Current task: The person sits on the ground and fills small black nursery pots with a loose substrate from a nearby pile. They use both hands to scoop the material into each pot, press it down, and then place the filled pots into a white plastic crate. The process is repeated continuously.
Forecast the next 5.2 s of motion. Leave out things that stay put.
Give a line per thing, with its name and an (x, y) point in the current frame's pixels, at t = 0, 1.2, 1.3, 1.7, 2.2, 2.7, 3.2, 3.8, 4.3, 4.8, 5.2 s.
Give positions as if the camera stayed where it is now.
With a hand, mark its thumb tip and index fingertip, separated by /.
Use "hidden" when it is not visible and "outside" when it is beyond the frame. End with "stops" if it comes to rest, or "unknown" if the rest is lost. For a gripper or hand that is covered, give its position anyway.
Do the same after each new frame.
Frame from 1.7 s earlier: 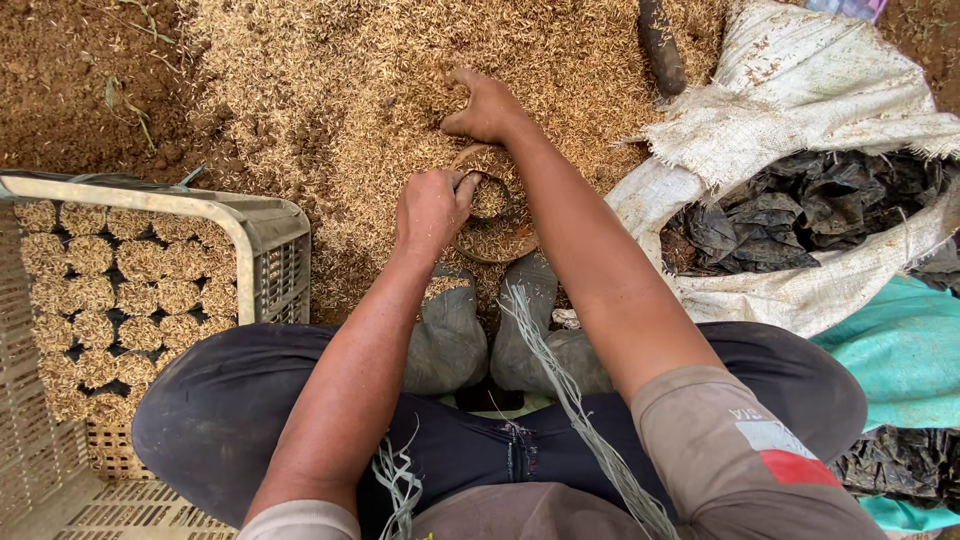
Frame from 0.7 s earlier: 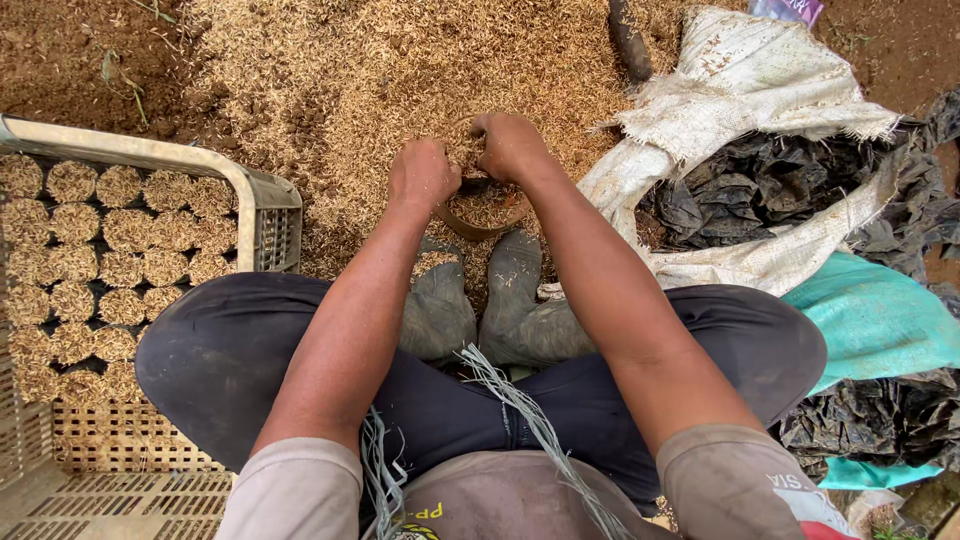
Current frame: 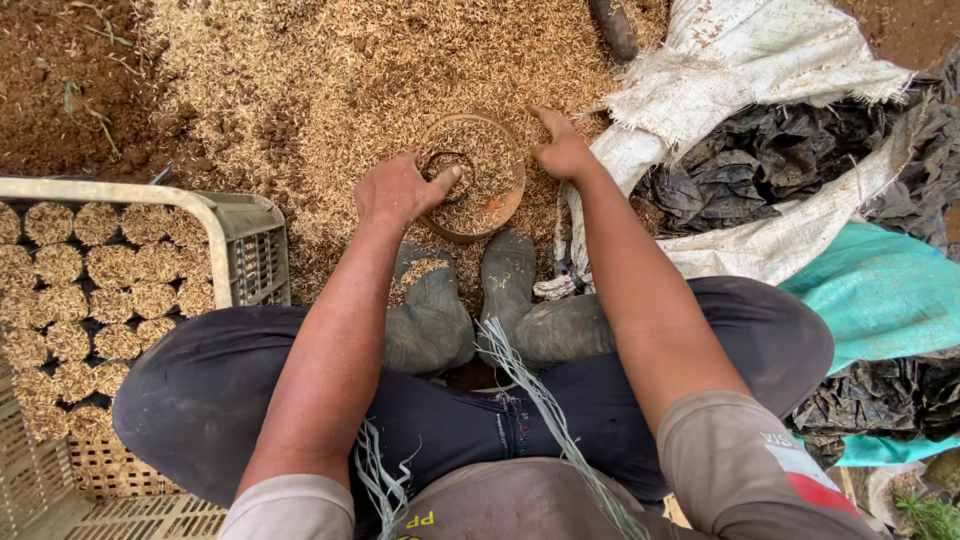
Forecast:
small black nursery pot filled with substrate: (449, 175) (458, 183) (458, 183) (460, 175) (465, 184) (457, 183) (448, 177) (450, 177) (417, 167) (429, 180) (412, 181)
left hand: (454, 172)/(417, 191) (428, 175)/(423, 161) (427, 174)/(426, 159) (443, 170)/(430, 167) (459, 173)/(419, 204) (458, 176)/(420, 199) (411, 177)/(422, 168) (421, 170)/(429, 157) (419, 136)/(386, 120) (412, 119)/(419, 124) (405, 107)/(406, 103)
right hand: (528, 147)/(526, 108) (461, 143)/(469, 105) (469, 164)/(479, 128) (468, 158)/(483, 135) (527, 199)/(532, 136) (533, 172)/(538, 135) (486, 147)/(492, 92) (442, 201)/(467, 104) (454, 198)/(458, 116) (452, 152)/(452, 134) (413, 199)/(427, 118)

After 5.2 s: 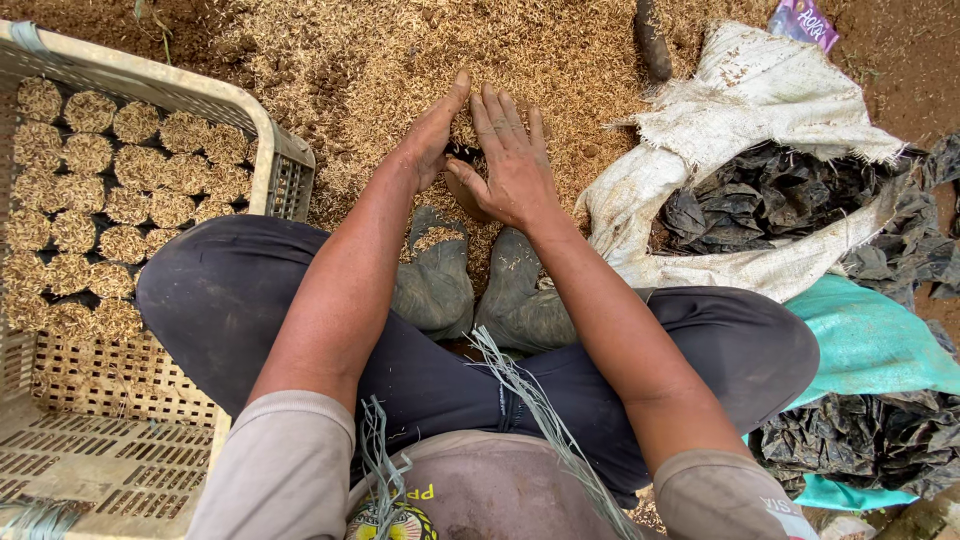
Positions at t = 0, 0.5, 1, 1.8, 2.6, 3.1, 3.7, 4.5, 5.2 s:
small black nursery pot filled with substrate: (463, 139) (400, 45) (11, 229) (158, 288) (42, 328) hidden hidden hidden hidden
flat black plastic nursery bag: hidden hidden hidden hidden hidden hidden hidden (641, 215) (712, 192)
left hand: (465, 79)/(458, 84) (421, 33)/outside outside/(3, 207) (163, 273)/(160, 299) (289, 84)/(284, 135) (574, 204)/(564, 189) (656, 245)/(667, 221) (632, 216)/(623, 186) (655, 210)/(660, 194)
right hand: (451, 166)/(481, 94) (475, 107)/(499, 54) (438, 116)/(437, 77) (455, 135)/(453, 110) (601, 33)/(611, 96) (759, 211)/(770, 220) (601, 266)/(600, 251) (666, 212)/(665, 218) (726, 233)/(733, 217)

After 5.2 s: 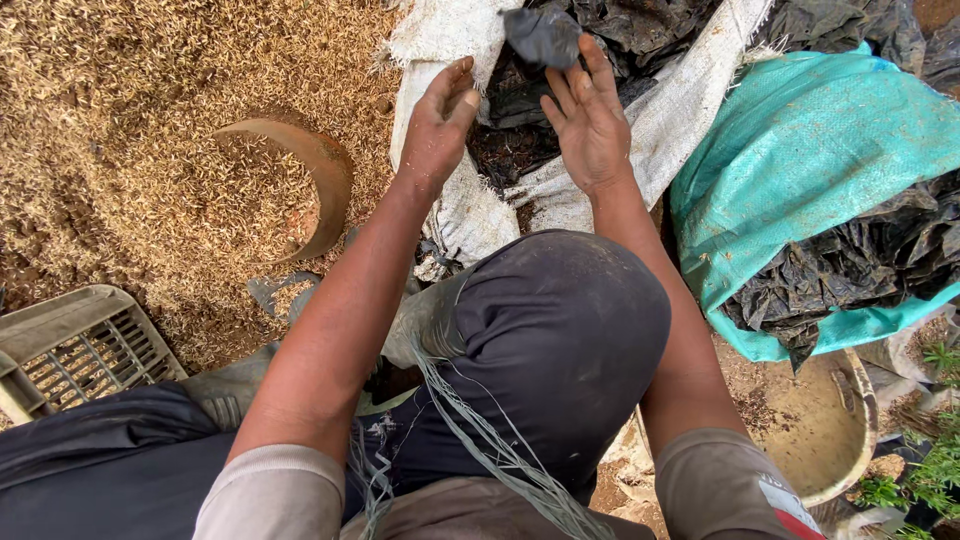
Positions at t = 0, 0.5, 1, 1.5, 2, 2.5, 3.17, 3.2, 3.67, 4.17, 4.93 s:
flat black plastic nursery bag: (542, 36) (534, 104) hidden hidden hidden hidden hidden hidden hidden hidden hidden
crumpled black plastic nursery bag: hidden (503, 177) (515, 142) (513, 133) (505, 161) (508, 146) (538, 120) (543, 117) (519, 168) hidden hidden
left hand: (480, 108)/(477, 82) (463, 232)/(462, 232) (497, 149)/(494, 154) (488, 140)/(485, 143) (487, 168)/(486, 150) (492, 148)/(486, 140) (460, 143)/(457, 154) (458, 142)/(455, 154) (502, 187)/(512, 167) (434, 186)/(444, 173) (454, 102)/(460, 88)
right hand: (572, 86)/(578, 55) (511, 157)/(517, 151) (551, 124)/(543, 127) (526, 128)/(525, 118) (514, 148)/(530, 117) (523, 146)/(512, 156) (569, 122)/(560, 130) (572, 122)/(562, 129) (517, 152)/(530, 149) (599, 15)/outside (560, 21)/(545, 1)

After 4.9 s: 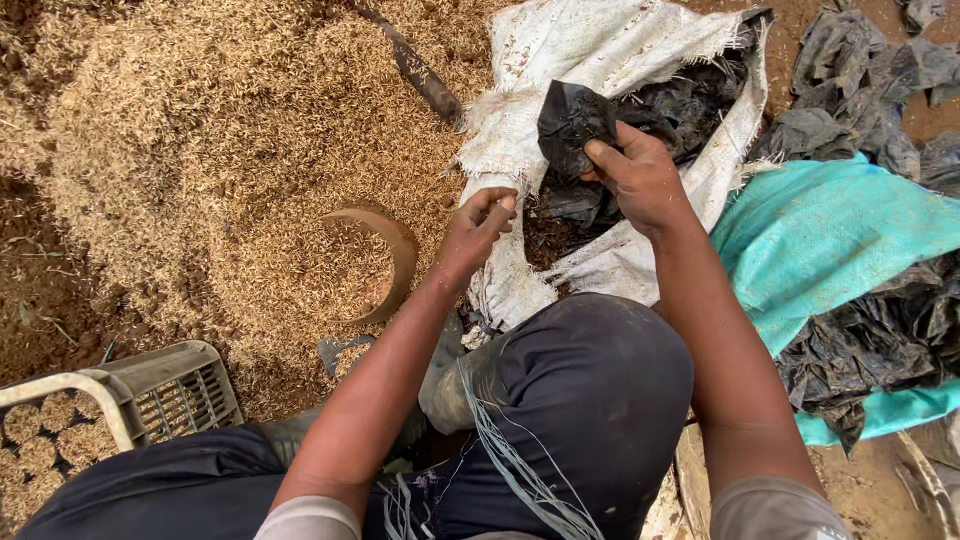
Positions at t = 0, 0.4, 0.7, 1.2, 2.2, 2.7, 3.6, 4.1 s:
teal sack of black plastic bags: (847, 293) (847, 293) (847, 293) (847, 293) (847, 293) (847, 293) (863, 333) (898, 368)
small black plastic nursery bag: (574, 127) (546, 176) (526, 236) (519, 238) hidden hidden hidden hidden
left hand: (510, 202)/(513, 193) (508, 171)/(519, 184) (491, 208)/(508, 210) (498, 233)/(502, 236) (541, 254)/(543, 255) (611, 258)/(608, 259) (742, 222)/(717, 225) (787, 226)/(749, 228)
right hand: (594, 146)/(582, 133) (592, 177)/(584, 169) (550, 257)/(538, 250) (613, 169)/(623, 168) (805, 283)/(839, 268) (881, 361)/(896, 350) outside outside

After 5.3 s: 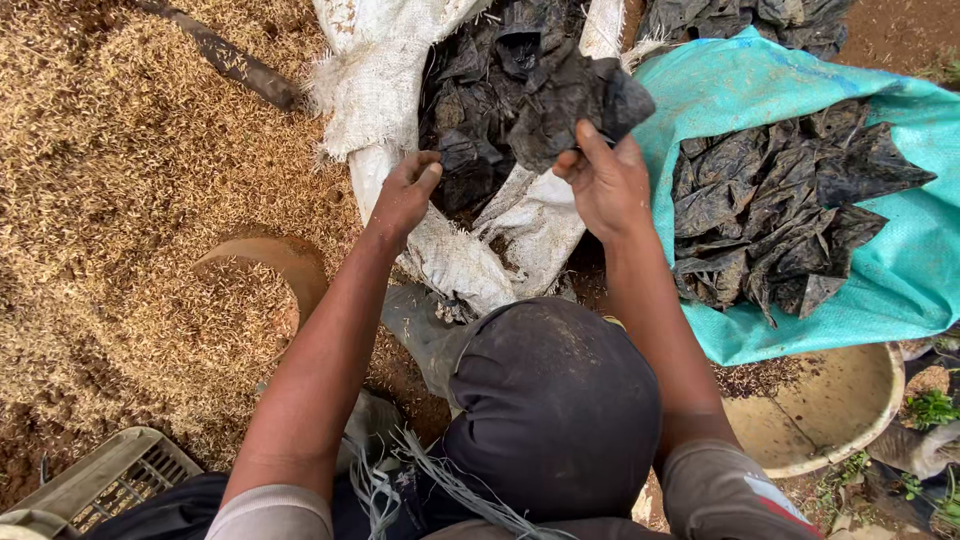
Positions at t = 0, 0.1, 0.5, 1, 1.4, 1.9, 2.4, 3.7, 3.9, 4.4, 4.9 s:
clump of dirty black plastic bags: (579, 105) (716, 145) (782, 169) hidden hidden hidden hidden hidden hidden hidden hidden
gray-black plastic nursery bag: (468, 153) (468, 153) (468, 153) (454, 163) (513, 162) (624, 167) (760, 174) (760, 174) (760, 174) hidden hidden
crumpled black plastic nursery bag: hidden hidden hidden hidden hidden hidden hidden (517, 162) (822, 217) hidden hidden
left hand: (437, 167)/(438, 156) (450, 168)/(453, 158) (427, 189)/(433, 147) (429, 179)/(425, 169) (500, 183)/(487, 190) (415, 192)/(420, 186) (421, 199)/(425, 192) (491, 216)/(488, 185) (423, 203)/(422, 185) (427, 200)/(431, 190) (442, 181)/(439, 175)
right hand: (589, 130)/(587, 117) (706, 183)/(743, 157) (771, 213)/(820, 181) (484, 132)/(483, 132) (517, 167)/(524, 131) (678, 181)/(706, 155) (479, 173)/(488, 142) (519, 165)/(533, 139) (787, 217)/(870, 214) (499, 137)/(488, 122) (484, 163)/(479, 156)

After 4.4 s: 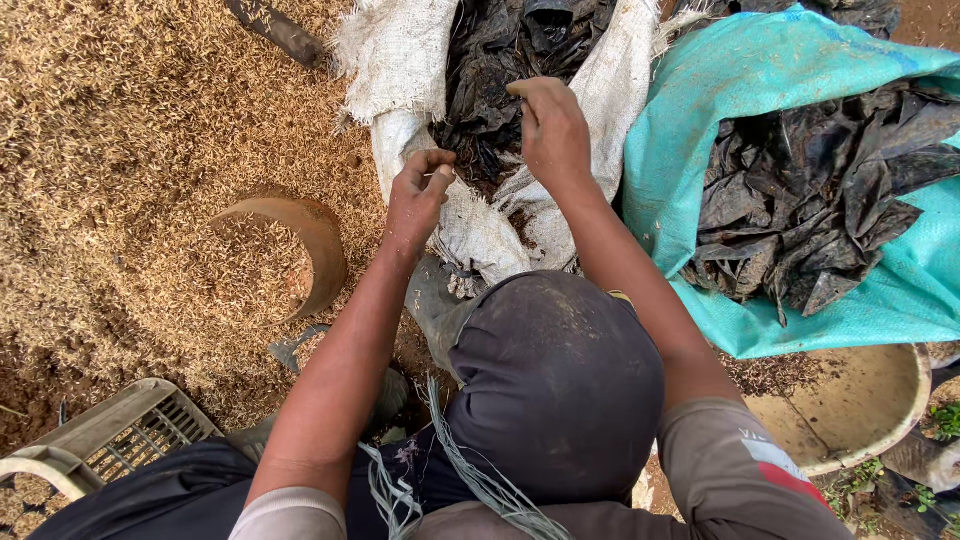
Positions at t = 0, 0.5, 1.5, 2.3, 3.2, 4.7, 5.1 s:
bunch of black plastic nursery bags: hidden (486, 126) (486, 100) (407, 145) (436, 162) (415, 189) (450, 171)
left hand: (448, 170)/(452, 160) (464, 151)/(461, 145) (442, 164)/(432, 147) (419, 154)/(414, 144) (436, 183)/(422, 146) (418, 210)/(423, 161) (447, 197)/(441, 165)
right hand: (526, 107)/(516, 90) (509, 134)/(503, 127) (487, 106)/(492, 111) (500, 144)/(516, 106) (475, 169)/(478, 163) (503, 150)/(504, 148) (492, 157)/(482, 153)

